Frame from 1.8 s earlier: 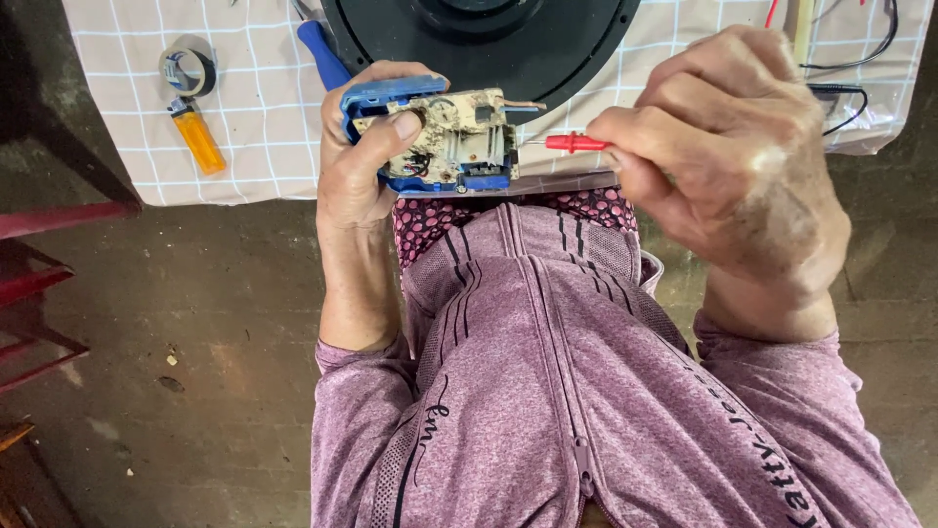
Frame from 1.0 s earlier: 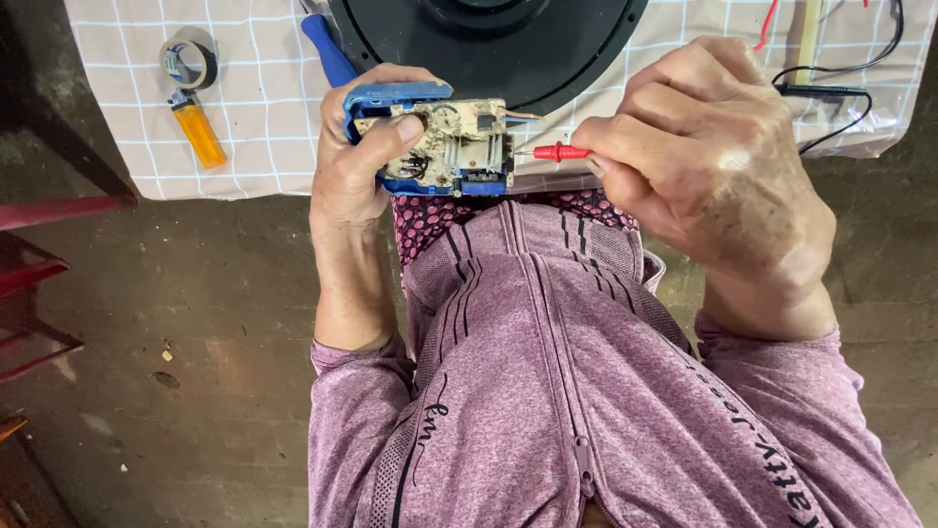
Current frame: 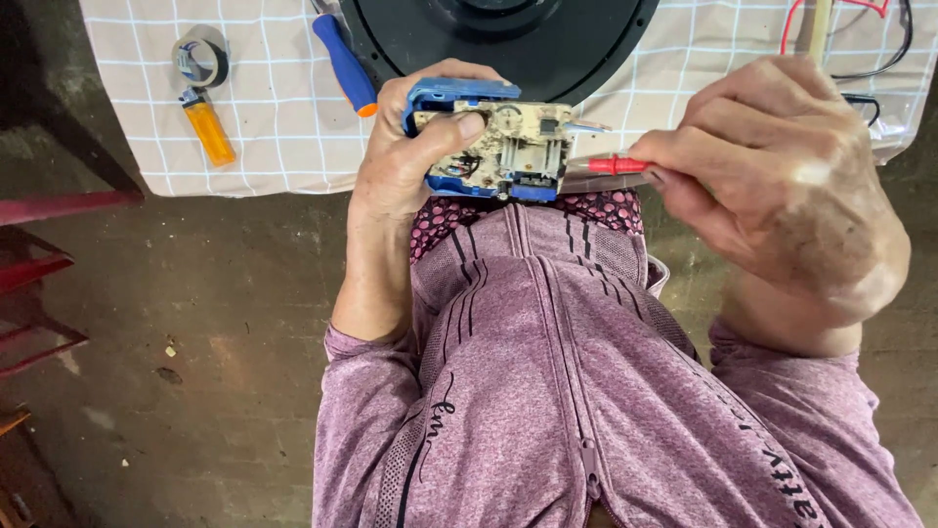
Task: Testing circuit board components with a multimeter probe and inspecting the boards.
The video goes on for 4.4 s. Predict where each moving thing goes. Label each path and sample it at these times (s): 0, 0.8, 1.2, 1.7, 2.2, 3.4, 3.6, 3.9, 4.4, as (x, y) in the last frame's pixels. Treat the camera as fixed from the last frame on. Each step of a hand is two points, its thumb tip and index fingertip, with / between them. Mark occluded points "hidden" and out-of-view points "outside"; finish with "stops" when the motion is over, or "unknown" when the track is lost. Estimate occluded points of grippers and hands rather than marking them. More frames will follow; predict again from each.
beige circuit board in blue casing: (494, 145) (456, 105) (397, 98) (416, 90) (449, 96) (484, 121) (486, 125) stops
red multimeter probe: (627, 166) (638, 117) (625, 76) (617, 53) (575, 60) (604, 91) (605, 96) (606, 101) (610, 95)
left hand: (482, 122)/(501, 90) (430, 86)/(441, 50) (362, 82)/(367, 43) (373, 74)/(379, 42) (428, 92)/(418, 54) (477, 120)/(463, 94) (483, 127)/(464, 100) (483, 135)/(468, 106) (485, 131)/(472, 106)
right hand: (644, 154)/(643, 152) (647, 109)/(645, 96) (643, 75)/(628, 48) (632, 60)/(619, 12) (622, 20)/(591, 39) (654, 48)/(616, 72) (650, 60)/(615, 81) (646, 60)/(619, 90) (673, 58)/(628, 82)

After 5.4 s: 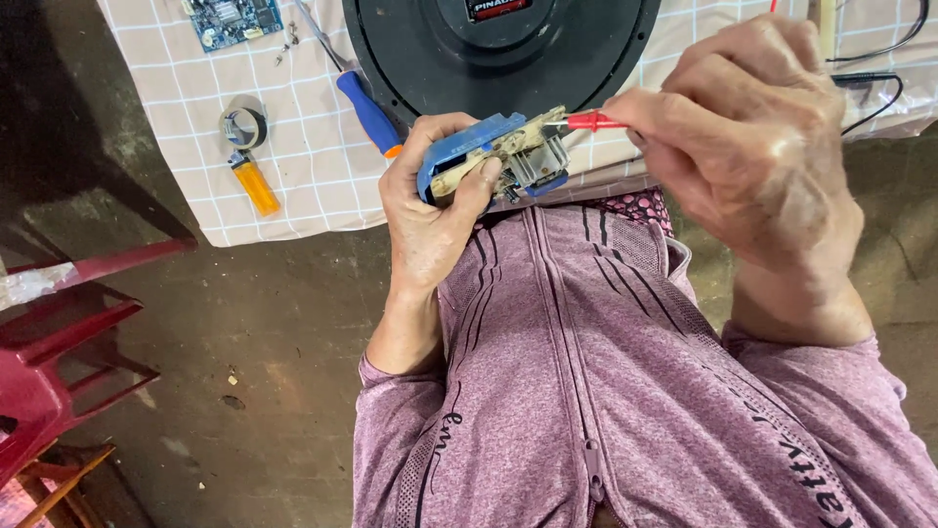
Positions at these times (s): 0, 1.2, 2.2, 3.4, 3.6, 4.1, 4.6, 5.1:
beige circuit board in blue casing: (495, 158) (477, 162) (492, 164) (487, 160) (479, 153) (487, 142) (483, 144) (494, 149)
red multimeter probe: (598, 120) (605, 147) (595, 150) (589, 143) (597, 140) (556, 149) (562, 162) (557, 160)
left hand: (493, 159)/(478, 137) (469, 158)/(447, 126) (488, 167)/(469, 142) (485, 163)/(465, 140) (474, 150)/(454, 131) (485, 143)/(467, 122) (480, 142)/(461, 118) (498, 152)/(480, 126)
right hand: (636, 78)/(609, 108) (629, 119)/(614, 140) (624, 115)/(617, 141) (633, 118)/(608, 140) (646, 123)/(612, 139) (613, 128)/(571, 141) (590, 141)/(578, 153) (594, 131)/(584, 156)

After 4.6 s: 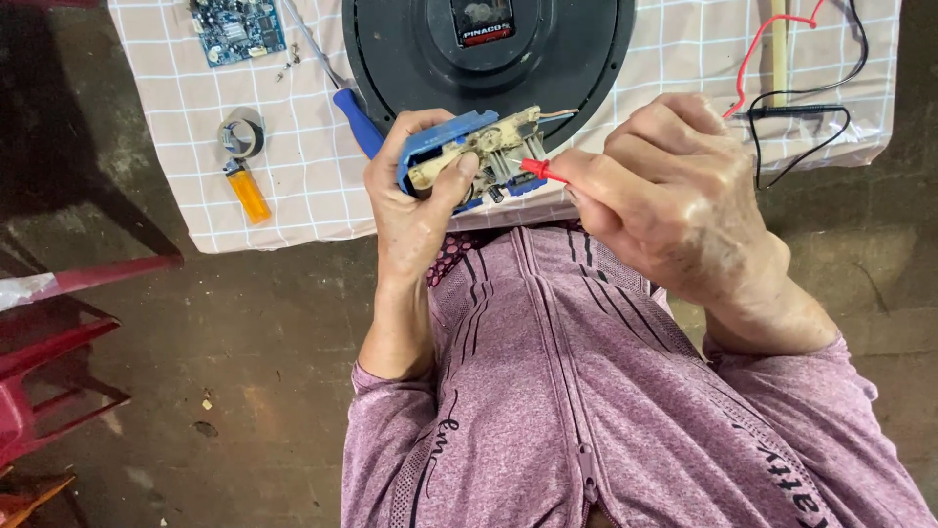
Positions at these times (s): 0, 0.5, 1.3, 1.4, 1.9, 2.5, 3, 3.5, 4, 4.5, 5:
red multimeter probe: (547, 172) (543, 171) (549, 172) (544, 173) (552, 165) (593, 158) (574, 171) (581, 160) (579, 162) (575, 159) (569, 169)
left hand: (472, 154)/(455, 133) (488, 164)/(473, 141) (484, 163)/(469, 140) (488, 164)/(474, 143) (479, 159)/(462, 140) (451, 153)/(434, 121) (448, 154)/(433, 120) (450, 156)/(435, 121) (446, 153)/(431, 118) (445, 149)/(424, 116) (444, 152)/(422, 116)
right hand: (572, 153)/(562, 164) (576, 145)/(567, 167) (587, 150)/(561, 167) (582, 147)/(567, 173) (587, 145)/(562, 159) (620, 147)/(601, 149) (595, 162)/(585, 162) (625, 149)/(594, 153) (619, 150)/(595, 154) (622, 147)/(592, 155) (610, 155)/(579, 161)

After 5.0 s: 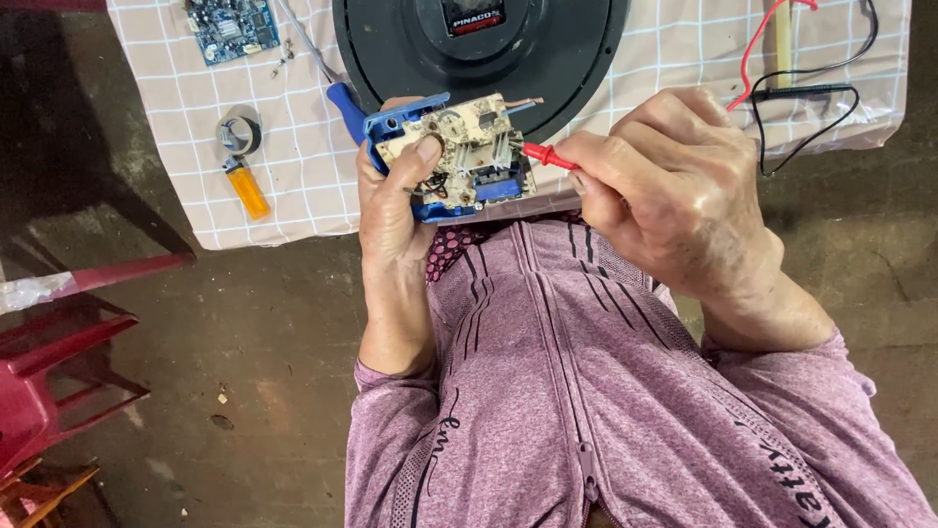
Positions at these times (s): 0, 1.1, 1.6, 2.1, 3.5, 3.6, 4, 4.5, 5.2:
beige circuit board in blue casing: (453, 155) (448, 165) (444, 168) (439, 161) (442, 151) (441, 149) (442, 146) (444, 147) (439, 128)
red multimeter probe: (557, 158) (550, 180) (563, 185) (561, 188) (567, 170) (559, 173) (557, 162) (562, 149) (573, 126)
left hand: (435, 145)/(414, 109) (432, 152)/(431, 115) (430, 155)/(426, 115) (422, 150)/(423, 111) (424, 139)/(404, 94) (422, 141)/(399, 98) (425, 137)/(396, 104) (427, 136)/(400, 101) (404, 121)/(399, 104)
right hand: (598, 143)/(566, 150) (573, 158)/(556, 170) (589, 162)/(566, 174) (579, 166)/(567, 179) (583, 151)/(573, 162) (571, 152)/(566, 163) (598, 147)/(563, 154) (593, 139)/(569, 137) (619, 116)/(581, 107)

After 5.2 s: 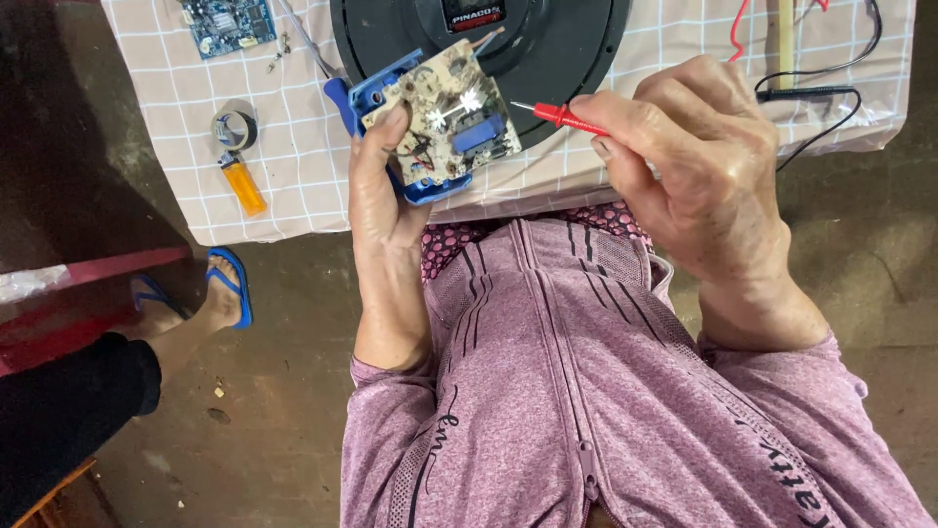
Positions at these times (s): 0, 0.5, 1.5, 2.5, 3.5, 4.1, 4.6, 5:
beige circuit board in blue casing: (440, 122) (439, 108) (448, 115) (457, 141) (528, 158) (523, 147) (527, 131) (559, 80)
red multimeter probe: (576, 120) (568, 132) (567, 140) (573, 87) (616, 200) (677, 92) (661, 11) (640, 40)
left hand: (404, 114)/(399, 96) (394, 111)/(390, 100) (410, 111)/(390, 96) (433, 136)/(421, 117) (503, 170)/(498, 153) (490, 169)/(482, 148) (495, 156)/(491, 132) (537, 115)/(531, 87)
right hand: (623, 111)/(585, 101) (631, 109)/(579, 121) (605, 91)/(580, 122) (588, 103)/(568, 71) (583, 141)/(566, 136) (660, 65)/(665, 12) (635, 28)/outside (662, 4)/outside

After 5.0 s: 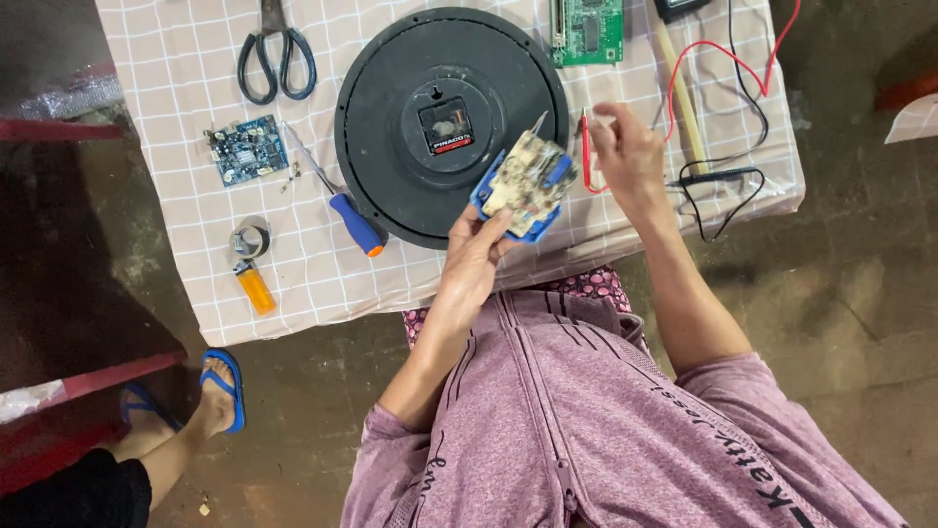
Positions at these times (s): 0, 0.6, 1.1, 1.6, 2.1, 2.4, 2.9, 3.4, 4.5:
beige circuit board in blue casing: (525, 185) (597, 136) (619, 100) (613, 107) (613, 112) (607, 98) (620, 106) stops
green circuit board: (588, 28) (588, 28) (588, 28) (588, 28) (588, 28) (588, 28) (588, 28) outside (457, 87)
left hand: (510, 211)/(503, 190) (588, 168)/(579, 147) (448, 199)/(439, 179) (417, 254)/(417, 241) (396, 250)/(395, 236) (432, 236)/(434, 223) (466, 238)/(471, 236) (469, 235)/(473, 232) (461, 136)/(462, 115)
right hand: (597, 123)/(591, 111) (642, 97)/(621, 90) (640, 50)/(630, 54) (639, 53)/(630, 47) (635, 54)/(627, 51) (632, 30)/(630, 20) (543, 41)/outside (543, 33)/outside (455, 177)/(514, 78)

